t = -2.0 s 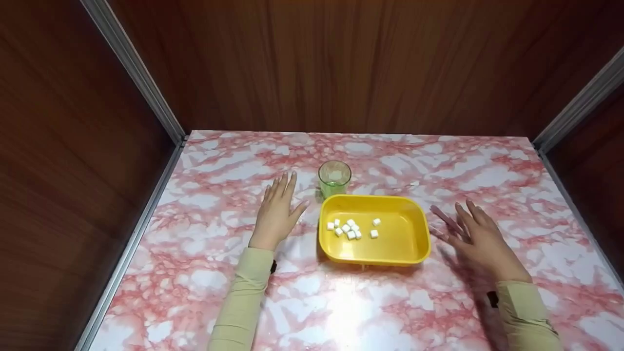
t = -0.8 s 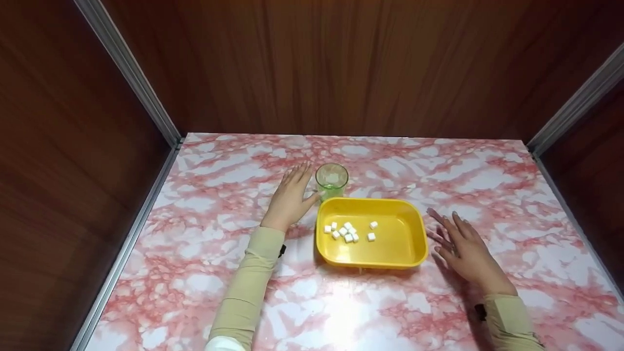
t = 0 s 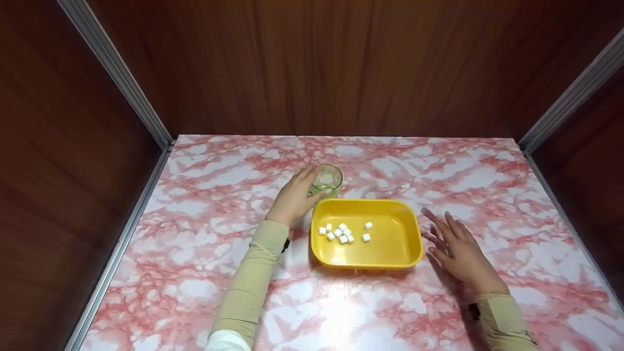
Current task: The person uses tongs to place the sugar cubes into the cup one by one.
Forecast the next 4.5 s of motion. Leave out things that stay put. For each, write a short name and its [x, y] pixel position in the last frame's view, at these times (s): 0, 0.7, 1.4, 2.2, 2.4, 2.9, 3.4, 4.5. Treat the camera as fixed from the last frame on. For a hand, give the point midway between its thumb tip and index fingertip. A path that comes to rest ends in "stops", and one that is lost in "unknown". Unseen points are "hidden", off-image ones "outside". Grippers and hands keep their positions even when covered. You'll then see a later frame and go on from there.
right hand: [433, 229] [435, 231] [435, 234] [434, 227] [438, 226] [437, 223] [438, 223] [446, 231]

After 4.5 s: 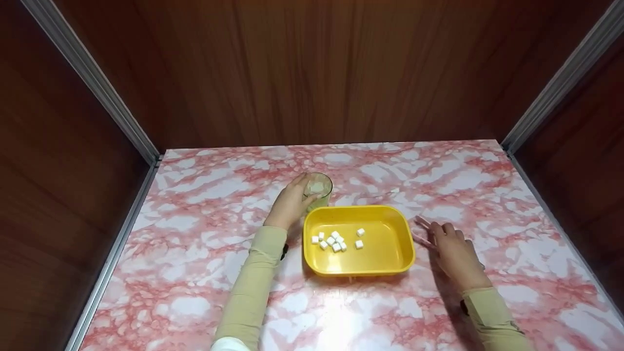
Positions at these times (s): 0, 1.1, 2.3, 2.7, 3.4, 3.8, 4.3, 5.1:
pink plastic tongs: [445, 245] [446, 242] [434, 222] [421, 219] [402, 219] [399, 219] [396, 217] [394, 216]
right hand: [436, 234] [441, 234] [425, 214] [412, 214] [392, 216] [390, 217] [387, 214] [385, 214]

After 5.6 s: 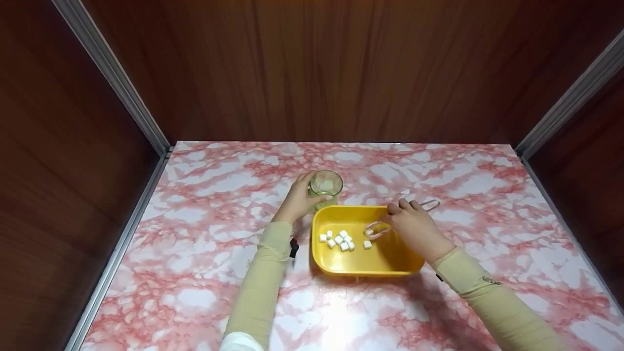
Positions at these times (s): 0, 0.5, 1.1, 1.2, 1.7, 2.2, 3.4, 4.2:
pink plastic tongs: [402, 217] [402, 219] [402, 219] [402, 219] [402, 219] [404, 218] [400, 193] [387, 175]
white sugar cube: [370, 232] [370, 233] [370, 233] [370, 233] [369, 234] [369, 231] [361, 203] [349, 182]
right hand: [393, 218] [393, 219] [394, 219] [394, 219] [393, 221] [394, 218] [390, 191] [376, 174]

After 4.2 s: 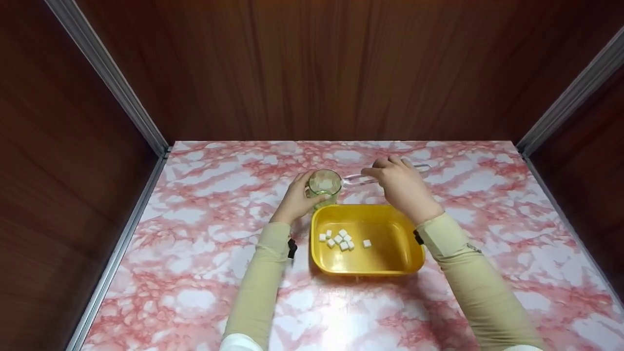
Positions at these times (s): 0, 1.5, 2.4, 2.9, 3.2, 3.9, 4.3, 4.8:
pink plastic tongs: [386, 174] [371, 176] [374, 176] [380, 180] [385, 187] [389, 197] [394, 205] [398, 214]
white sugar cube: [347, 181] [334, 184] hidden hidden hidden hidden hidden hidden
right hand: [375, 173] [363, 174] [366, 173] [369, 179] [373, 186] [379, 195] [384, 201] [389, 212]

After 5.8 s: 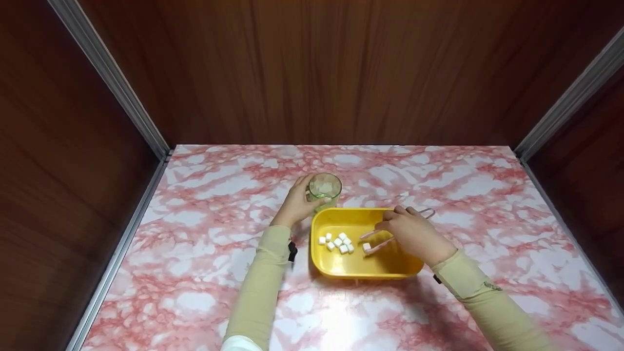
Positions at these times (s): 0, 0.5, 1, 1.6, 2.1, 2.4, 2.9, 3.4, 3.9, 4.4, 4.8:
pink plastic tongs: [397, 229] [397, 230] [396, 229] [396, 230] [396, 230] [397, 230] [397, 228] [399, 218] [391, 207] [387, 194] [380, 186]
white sugar cube: [367, 247] [367, 247] [367, 249] [368, 248] [368, 248] [367, 249] [367, 247] [366, 236] [356, 224] [349, 210] [343, 200]
right hand: [391, 228] [392, 230] [391, 233] [390, 232] [390, 232] [391, 231] [392, 229] [394, 219] [383, 208] [376, 194] [370, 186]

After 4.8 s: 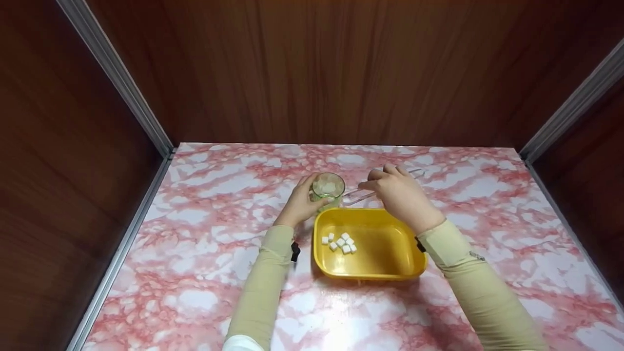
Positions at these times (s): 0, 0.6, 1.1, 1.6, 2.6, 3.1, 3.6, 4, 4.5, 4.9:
pink plastic tongs: [384, 186] [376, 179] [371, 177] [371, 179] [372, 181] [374, 181] [378, 183] [382, 190] [386, 200] [388, 210]
white sugar cube: [346, 200] [340, 189] [336, 187] [336, 189] hidden hidden hidden hidden hidden hidden
right hand: [373, 186] [367, 179] [363, 178] [362, 179] [363, 180] [365, 180] [368, 183] [372, 189] [376, 199] [379, 207]

